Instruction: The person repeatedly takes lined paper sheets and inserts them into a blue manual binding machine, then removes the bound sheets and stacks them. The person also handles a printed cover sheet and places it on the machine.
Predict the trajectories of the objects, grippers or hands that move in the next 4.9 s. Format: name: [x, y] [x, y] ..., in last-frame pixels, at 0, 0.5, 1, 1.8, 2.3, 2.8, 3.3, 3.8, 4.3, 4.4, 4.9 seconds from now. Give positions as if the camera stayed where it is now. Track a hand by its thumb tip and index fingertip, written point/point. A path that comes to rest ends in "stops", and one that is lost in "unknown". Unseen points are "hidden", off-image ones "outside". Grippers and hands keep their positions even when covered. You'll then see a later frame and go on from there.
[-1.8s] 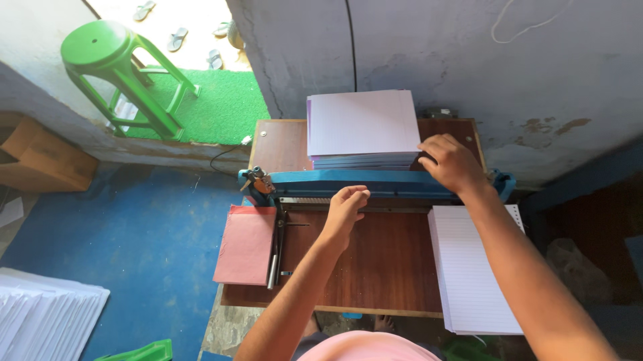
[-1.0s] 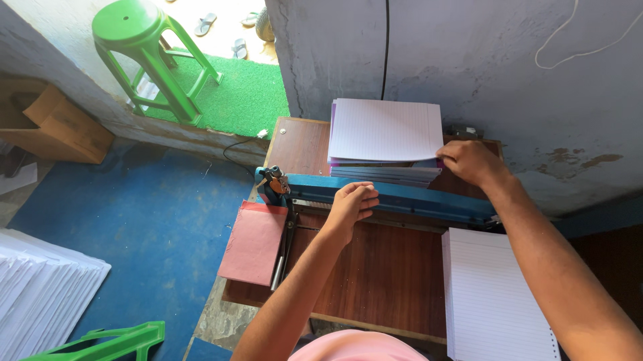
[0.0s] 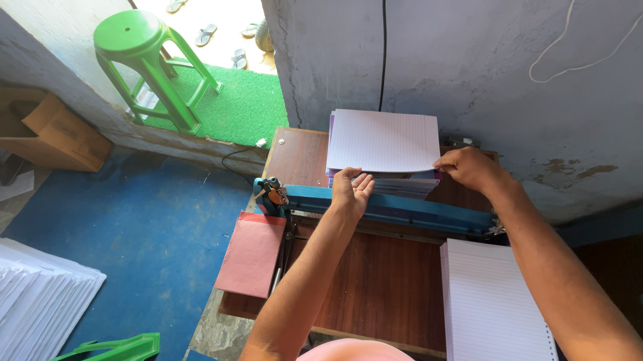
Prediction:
lined sheets with teal back cover: [384, 141] [385, 141] [388, 137] [371, 214] [356, 270] [358, 260] [346, 254] stops
left hand: [356, 171]/[355, 173] [358, 158]/[360, 162] [359, 160]/[365, 166] [330, 247]/[337, 250] [323, 300]/[325, 308] [329, 280]/[334, 283] [318, 271]/[322, 273] [316, 273]/[316, 275] [317, 271]/[318, 272] [317, 272]/[320, 271] [318, 279]/[319, 277]
right hand: [439, 168]/[433, 166] [442, 171]/[435, 168] [454, 157]/[461, 154] [419, 256]/[413, 252] [404, 306]/[398, 308] [404, 287]/[401, 286] [390, 277]/[387, 278] [385, 276]/[382, 278] [381, 273]/[392, 267] [380, 274]/[391, 268] [375, 274]/[395, 268]

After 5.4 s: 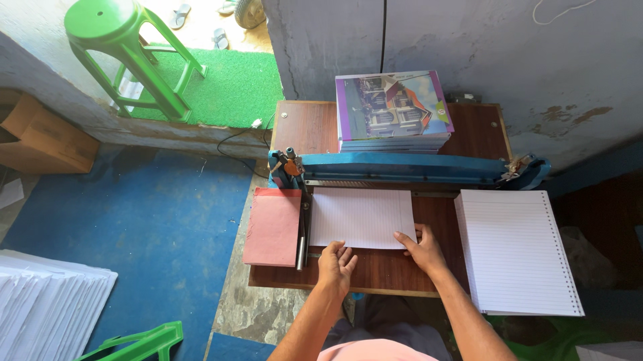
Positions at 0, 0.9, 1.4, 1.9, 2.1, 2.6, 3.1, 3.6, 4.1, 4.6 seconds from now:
lined sheets with teal back cover: [362, 218] [362, 218] [368, 222] [383, 217] [416, 211] [441, 220] [521, 254] [525, 253] stops
left hand: [340, 242]/[339, 242] [338, 244]/[337, 243] [369, 267]/[363, 243] [380, 236]/[384, 225] [386, 226]/[393, 211] [404, 219]/[405, 216] [472, 246]/[467, 246] [477, 240]/[468, 233] [483, 243]/[459, 231] [506, 247]/[482, 233]
right hand: [395, 232]/[413, 225] [411, 228]/[410, 227] [418, 238]/[417, 240] [445, 225]/[433, 228] [433, 226]/[430, 217] [479, 234]/[475, 235] [552, 270]/[552, 268] [553, 270]/[561, 263] [558, 249]/[559, 253] [555, 244]/[545, 250]

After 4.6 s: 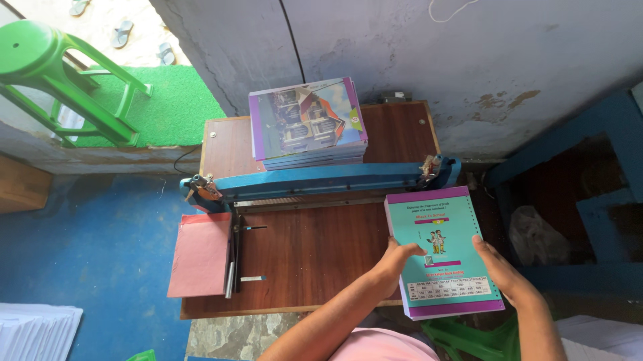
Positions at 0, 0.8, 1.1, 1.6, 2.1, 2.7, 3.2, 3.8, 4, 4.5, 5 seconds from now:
lined sheets with teal back cover: [443, 251] [427, 254] stops
lined sheets with purple house-picture cover: [307, 118] [307, 118] [307, 118] [303, 117] [301, 116] [302, 115] [304, 115] [283, 103] [279, 123] [283, 224] [302, 244]
left hand: [422, 252]/[408, 237] [282, 158]/[281, 152] [274, 171]/[274, 167] [263, 179]/[263, 174] [259, 182]/[258, 177] [259, 182]/[258, 178] [256, 186]/[256, 181] [245, 153]/[232, 140] [254, 133]/[201, 106] [252, 226]/[250, 218] [258, 250]/[255, 234]
right hand: [478, 240]/[477, 243] [345, 152]/[345, 138] [331, 147]/[328, 137] [330, 146]/[329, 139] [330, 149]/[328, 137] [331, 145]/[331, 139] [332, 144]/[332, 139] [318, 99]/[321, 97] [313, 106]/[313, 100] [320, 214]/[321, 207] [350, 238]/[352, 209]

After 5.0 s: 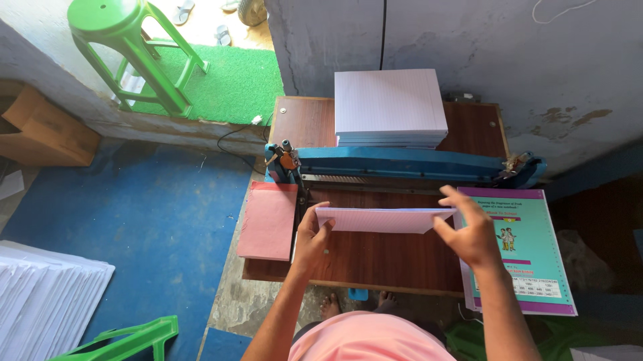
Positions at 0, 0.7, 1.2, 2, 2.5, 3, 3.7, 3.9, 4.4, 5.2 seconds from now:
lined sheets with purple house-picture cover: [383, 219] [383, 217] [383, 217] [385, 217] [384, 215] [384, 214] [379, 235] [376, 237] [374, 223] [366, 214]
left hand: [332, 220]/[330, 205] [330, 212]/[332, 204] [327, 214]/[331, 205] [328, 210]/[333, 212] [326, 209]/[332, 210] [326, 209]/[329, 206] [317, 240]/[329, 236] [323, 244]/[329, 240] [328, 220]/[331, 219] [335, 215]/[328, 207]
right hand: [434, 219]/[442, 190] [432, 221]/[430, 215] [436, 222]/[430, 216] [445, 221]/[440, 222] [444, 221]/[439, 217] [446, 221]/[438, 219] [437, 250]/[431, 247] [428, 252]/[425, 252] [422, 235]/[423, 229] [415, 223]/[413, 217]

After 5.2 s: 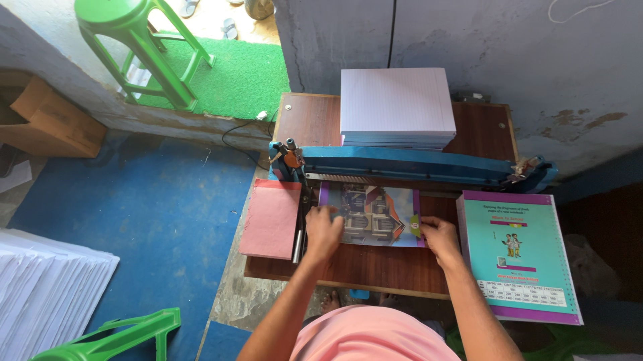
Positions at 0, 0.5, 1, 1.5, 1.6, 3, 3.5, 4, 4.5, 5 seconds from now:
left hand: [338, 215]/[332, 206] [352, 238]/[354, 241] [340, 239]/[343, 240] stops
right hand: [419, 224]/[417, 218] [413, 224]/[409, 218] [407, 214]/[408, 204] [410, 211]/[410, 201] [410, 211]/[411, 202] [399, 251]/[407, 212] [398, 252]/[408, 210] [398, 252]/[405, 210] [397, 253]/[407, 207] [406, 219]/[410, 213]

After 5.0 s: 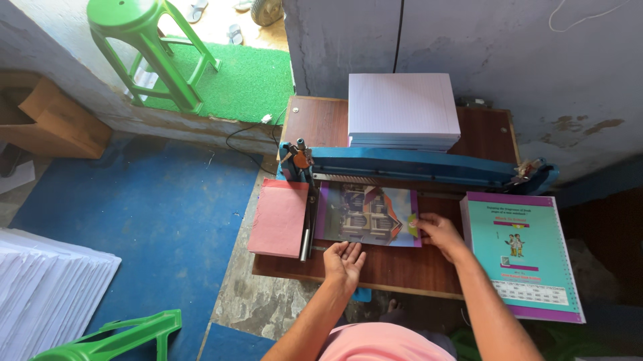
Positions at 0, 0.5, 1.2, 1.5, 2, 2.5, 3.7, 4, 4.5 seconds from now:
lined sheets with purple house-picture cover: [368, 214] [371, 218] [398, 215] [409, 195] [471, 228] [520, 255] [524, 256] stops
left hand: [343, 242]/[349, 239] [372, 267]/[365, 247] [386, 232]/[390, 219] [381, 198]/[387, 195] [433, 219]/[430, 216] [472, 236]/[468, 229] [494, 242]/[466, 232] [510, 246]/[475, 233] [479, 227]/[446, 216]
right hand: [411, 220]/[414, 214] [414, 236]/[414, 237] [444, 223]/[433, 221] [438, 226]/[430, 215] [508, 259]/[502, 254] [555, 287]/[555, 281] [561, 250]/[561, 254] [567, 238]/[542, 243] [566, 217]/[578, 210]

